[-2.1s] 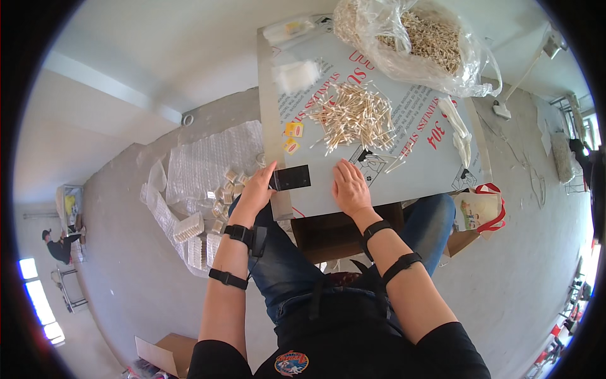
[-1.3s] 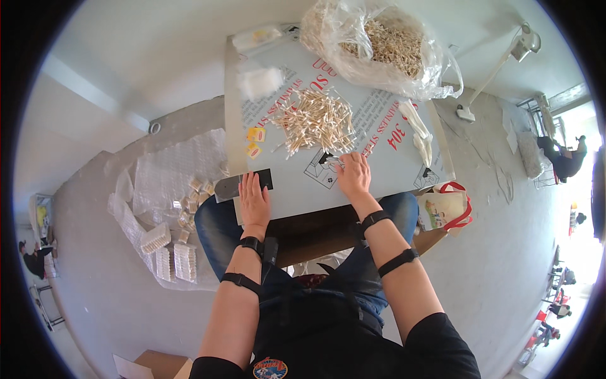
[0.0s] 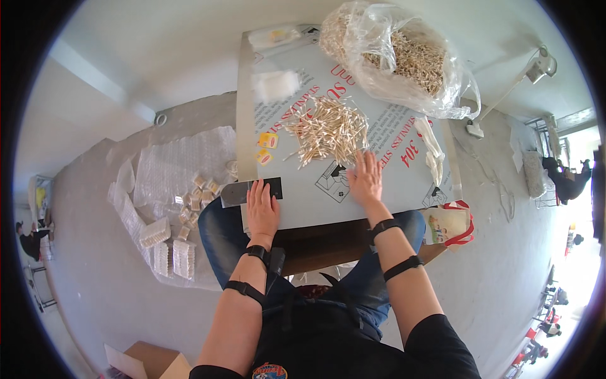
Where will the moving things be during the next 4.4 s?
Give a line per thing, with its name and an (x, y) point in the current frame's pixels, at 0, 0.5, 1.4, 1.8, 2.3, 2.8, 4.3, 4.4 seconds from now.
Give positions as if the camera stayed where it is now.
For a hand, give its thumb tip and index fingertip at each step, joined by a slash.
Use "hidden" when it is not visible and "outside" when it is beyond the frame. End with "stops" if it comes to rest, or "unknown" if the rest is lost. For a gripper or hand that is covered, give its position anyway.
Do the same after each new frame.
left hand: (273, 197)/(266, 184) (275, 197)/(269, 184) (296, 198)/(290, 177) (302, 204)/(302, 183) (301, 203)/(300, 182) (300, 203)/(298, 182) (301, 204)/(300, 188) (301, 204)/(300, 188)
right hand: (349, 170)/(361, 151) (300, 178)/(312, 159) (312, 195)/(310, 191) (321, 175)/(318, 166) (321, 185)/(321, 180) (317, 188)/(317, 187) (334, 168)/(330, 164) (335, 167)/(331, 163)

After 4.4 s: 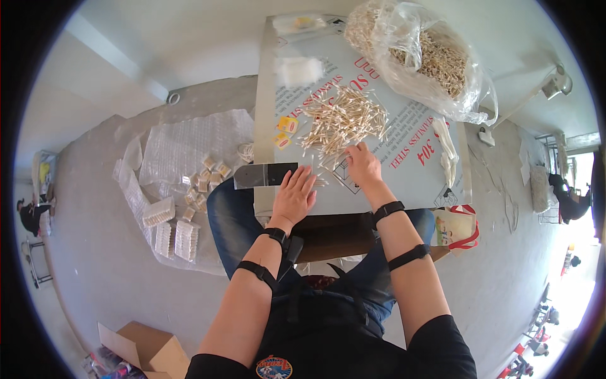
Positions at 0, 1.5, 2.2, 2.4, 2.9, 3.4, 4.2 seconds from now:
left hand: (312, 193)/(313, 176) (306, 180)/(305, 172) (299, 175)/(298, 174) (299, 177)/(298, 172) (312, 191)/(308, 169) stops
right hand: (350, 159)/(345, 154) (345, 191)/(346, 191) (340, 176)/(342, 176) (344, 169)/(345, 169) (339, 182)/(340, 176) (329, 180)/(329, 178) (320, 189)/(320, 187)

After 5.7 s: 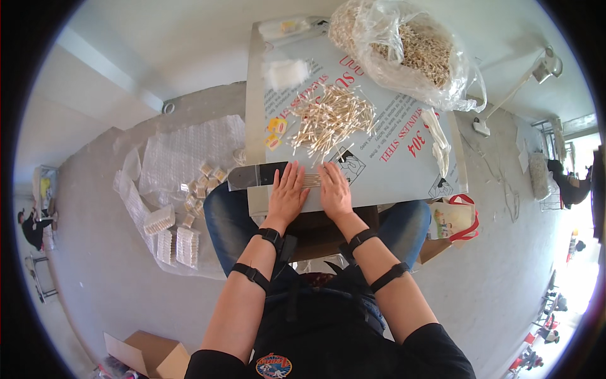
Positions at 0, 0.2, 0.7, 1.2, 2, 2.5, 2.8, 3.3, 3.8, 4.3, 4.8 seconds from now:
right hand: (322, 184)/(319, 167) (331, 168)/(325, 157) (308, 169)/(307, 166) (320, 169)/(318, 166) (306, 168)/(305, 166) (327, 158)/(324, 155) (332, 157)/(332, 157) (310, 170)/(309, 168) (308, 190)/(313, 168) (314, 168)/(312, 165) (336, 172)/(333, 167)

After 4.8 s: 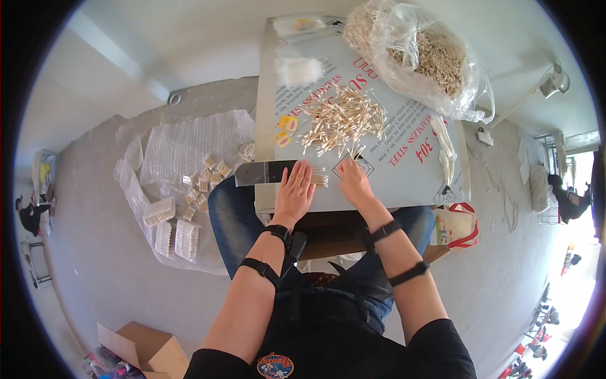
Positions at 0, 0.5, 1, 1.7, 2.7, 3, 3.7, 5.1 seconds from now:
right hand: (343, 173)/(340, 168) (323, 197)/(322, 174) (317, 188)/(323, 165) (314, 189)/(317, 169) (361, 169)/(364, 169) (367, 165)/(370, 165) (348, 204)/(349, 202) (360, 164)/(361, 158)

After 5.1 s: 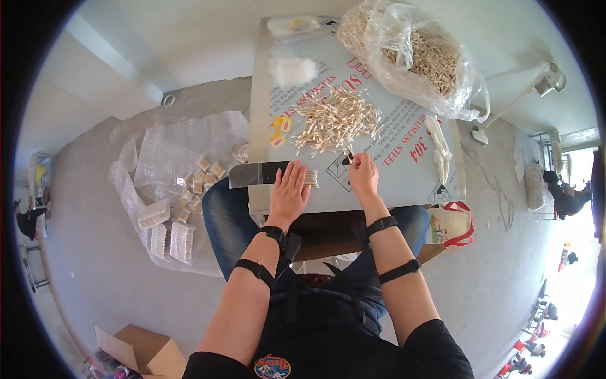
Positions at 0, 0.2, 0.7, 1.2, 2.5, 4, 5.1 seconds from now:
right hand: (355, 164)/(357, 158) (356, 163)/(357, 159) (346, 150)/(349, 151) (363, 152)/(365, 154) (307, 188)/(309, 166) (325, 188)/(318, 180) (321, 186)/(318, 173)

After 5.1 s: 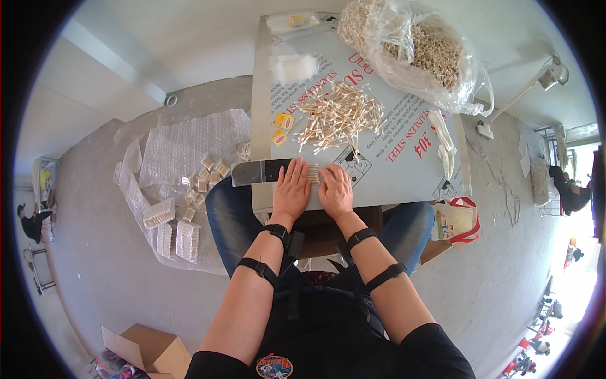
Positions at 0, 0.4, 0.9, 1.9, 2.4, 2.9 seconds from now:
small row of cotton swabs: (312, 174) hidden hidden (310, 172) (299, 173) (279, 172)
right hand: (325, 183)/(321, 169) (361, 159)/(365, 159) (364, 167)/(364, 168) (313, 185)/(315, 163) (304, 183)/(309, 161) (285, 181)/(287, 159)

